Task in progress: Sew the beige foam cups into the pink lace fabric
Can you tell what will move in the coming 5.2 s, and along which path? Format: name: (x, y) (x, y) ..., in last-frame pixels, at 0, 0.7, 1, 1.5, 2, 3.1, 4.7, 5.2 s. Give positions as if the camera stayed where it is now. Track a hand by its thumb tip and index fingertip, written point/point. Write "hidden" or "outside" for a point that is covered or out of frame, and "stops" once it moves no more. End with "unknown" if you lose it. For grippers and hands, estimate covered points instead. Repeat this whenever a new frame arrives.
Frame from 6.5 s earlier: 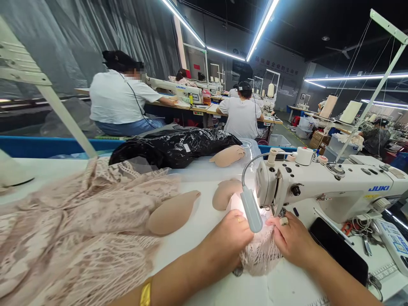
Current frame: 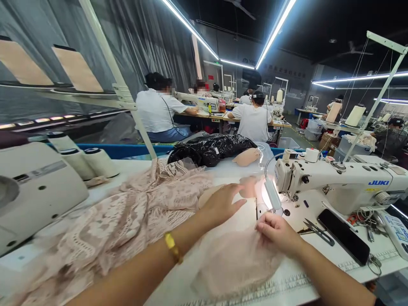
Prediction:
pink lace and mesh piece: (239, 259) (246, 254) (258, 239) (247, 236) (245, 212) (242, 209) (247, 197) (238, 222)
beige foam cup: (249, 186) (239, 225) (252, 251) (248, 236) (255, 219) (261, 215) (255, 201) (247, 224)
left hand: (246, 198)/(246, 191) (235, 212)/(229, 212) (248, 235)/(244, 238) (232, 228)/(233, 230) (249, 233)/(257, 240) (266, 222)/(268, 227) (260, 213)/(268, 220) (221, 253)/(219, 242)
right hand: (254, 222)/(259, 231) (263, 209)/(259, 225) (255, 230)/(258, 230) (271, 229)/(263, 234) (274, 226)/(270, 231) (282, 224)/(274, 226) (276, 222)/(272, 221) (261, 226)/(261, 217)

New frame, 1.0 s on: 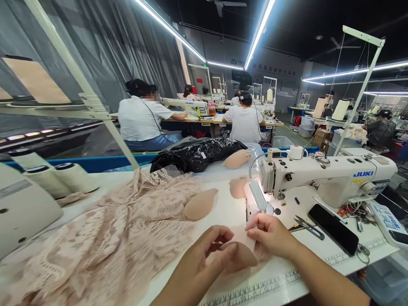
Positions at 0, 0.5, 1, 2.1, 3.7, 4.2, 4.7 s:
pink lace and mesh piece: (245, 242) (234, 240) (235, 215) (232, 213) (236, 200) (224, 227) (224, 249)
beige foam cup: (237, 256) (233, 240) (245, 221) (251, 217) (244, 203) (234, 228) (240, 264)
left hand: (233, 239)/(231, 242) (219, 233)/(221, 235) (239, 237)/(248, 242) (256, 224)/(259, 228) (250, 215)/(258, 221) (208, 261)/(207, 249) (236, 246)/(242, 233)
right hand: (242, 234)/(248, 233) (256, 231)/(249, 237) (265, 226)/(262, 232) (274, 223)/(265, 226) (267, 222)/(263, 221) (247, 228)/(250, 219) (254, 277)/(252, 252)

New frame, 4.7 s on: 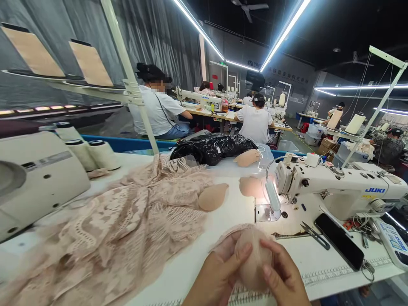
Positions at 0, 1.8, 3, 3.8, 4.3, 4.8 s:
pink lace and mesh piece: (237, 242) (273, 255) (282, 252) (274, 240) (270, 230) (270, 225)
beige foam cup: (253, 258) (269, 250) (277, 245) (272, 234) (269, 226) (269, 222)
left hand: (252, 240)/(254, 230) (256, 268)/(258, 273) (262, 249)/(274, 244) (251, 233)/(255, 238) unknown
right hand: (264, 274)/(260, 250) (271, 231)/(269, 241) (283, 222)/(276, 229) (285, 231)/(283, 238) (289, 220)/(280, 220) (290, 218)/(279, 215)

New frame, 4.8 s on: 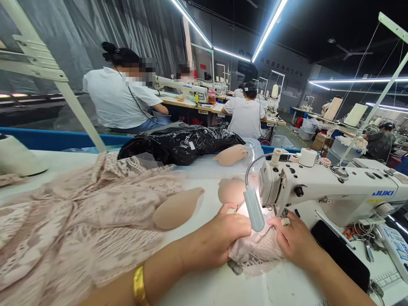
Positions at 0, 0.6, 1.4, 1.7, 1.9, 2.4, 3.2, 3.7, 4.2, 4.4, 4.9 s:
pink lace and mesh piece: (256, 243) (255, 228) (260, 237) (257, 239) (257, 238) (256, 237) (256, 235) (256, 235) (256, 235) (257, 234) (253, 227)
beige foam cup: (255, 239) (253, 229) (252, 241) (254, 240) (254, 239) (253, 237) (253, 235) (253, 235) (253, 235) (255, 234) (250, 226)
left hand: (233, 245)/(239, 252) (234, 288)/(244, 256) unknown
right hand: (281, 231)/(268, 228) (275, 231)/(272, 240) (286, 242)/(277, 252) (268, 237)/(261, 238) (270, 235)/(263, 233) (271, 234)/(263, 232) (278, 226)/(272, 224) (276, 225)/(273, 227) (276, 227)/(273, 228) (277, 227)/(272, 228) (270, 247)/(265, 258)

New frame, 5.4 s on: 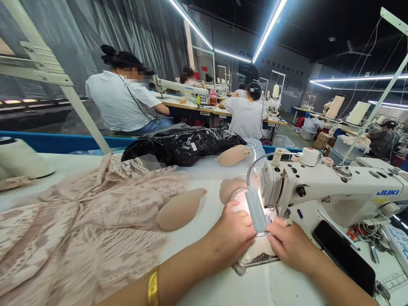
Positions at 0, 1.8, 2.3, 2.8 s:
pink lace and mesh piece: (249, 214) (239, 205) (239, 201) (227, 225)
beige foam cup: (246, 212) (240, 203) (241, 201) (243, 221)
left hand: (250, 235)/(252, 241) (256, 172)/(254, 176) (255, 162)/(252, 161) (235, 242)/(239, 252)

